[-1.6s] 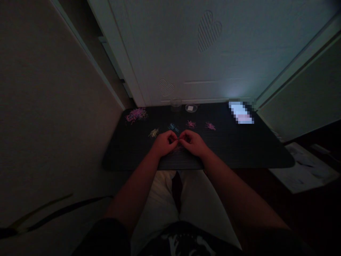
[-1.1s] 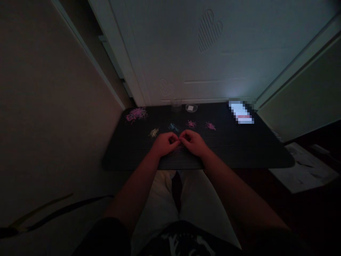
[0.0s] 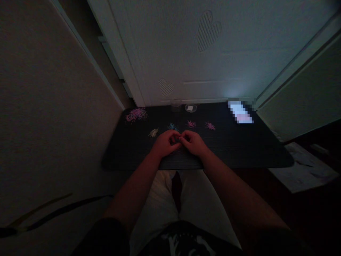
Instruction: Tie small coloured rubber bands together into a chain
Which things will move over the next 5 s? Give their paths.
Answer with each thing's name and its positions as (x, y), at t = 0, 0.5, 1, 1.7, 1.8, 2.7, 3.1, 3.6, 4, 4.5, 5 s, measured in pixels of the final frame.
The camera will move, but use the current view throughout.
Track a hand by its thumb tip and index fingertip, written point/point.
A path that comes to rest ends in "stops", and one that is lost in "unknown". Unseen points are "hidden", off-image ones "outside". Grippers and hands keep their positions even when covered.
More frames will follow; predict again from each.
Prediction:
left hand: (181, 145)/(180, 137) (180, 142)/(179, 137) (180, 142)/(180, 136) (178, 141)/(178, 139) stops

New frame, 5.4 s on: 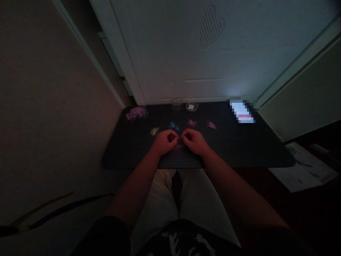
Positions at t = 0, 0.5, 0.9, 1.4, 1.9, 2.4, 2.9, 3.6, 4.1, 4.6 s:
small knotted rubber bands: (180, 137) (180, 137) (179, 137) (180, 137) (179, 137) (180, 137) (181, 136) (180, 136) (190, 128) hidden
left hand: (177, 139)/(177, 139) (177, 138)/(177, 138) (177, 138)/(177, 139) (177, 139)/(177, 139) (177, 139)/(177, 138) (179, 139)/(179, 138) (178, 137)/(178, 138) (177, 138)/(177, 140) (172, 141)/(172, 142) (152, 132)/(153, 130)
right hand: (183, 138)/(182, 139) (183, 138)/(182, 139) (182, 139)/(182, 140) (183, 139)/(182, 139) (183, 139)/(182, 139) (183, 138)/(182, 139) (184, 135)/(183, 137) (183, 138)/(183, 140) (189, 133)/(190, 135) (192, 134)/(193, 136)

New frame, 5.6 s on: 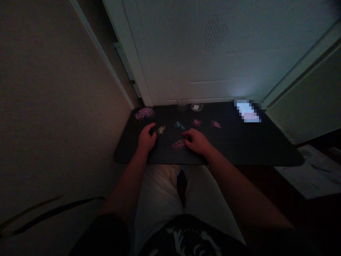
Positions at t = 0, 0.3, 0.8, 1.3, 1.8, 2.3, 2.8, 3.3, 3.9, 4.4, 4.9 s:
left hand: (155, 133)/(155, 124) (157, 134)/(159, 126) (159, 130)/(160, 125) (182, 138)/(183, 136) (181, 137)/(181, 135) (181, 138)/(181, 136) (182, 137)/(179, 140) (181, 137)/(181, 136) (181, 137)/(182, 135) stops
right hand: (186, 141)/(182, 136) (184, 139)/(183, 140) (186, 138)/(185, 138) (186, 138)/(185, 138) (188, 137)/(187, 137) (188, 138)/(186, 138) (186, 136)/(188, 139) (186, 136)/(186, 138) stops

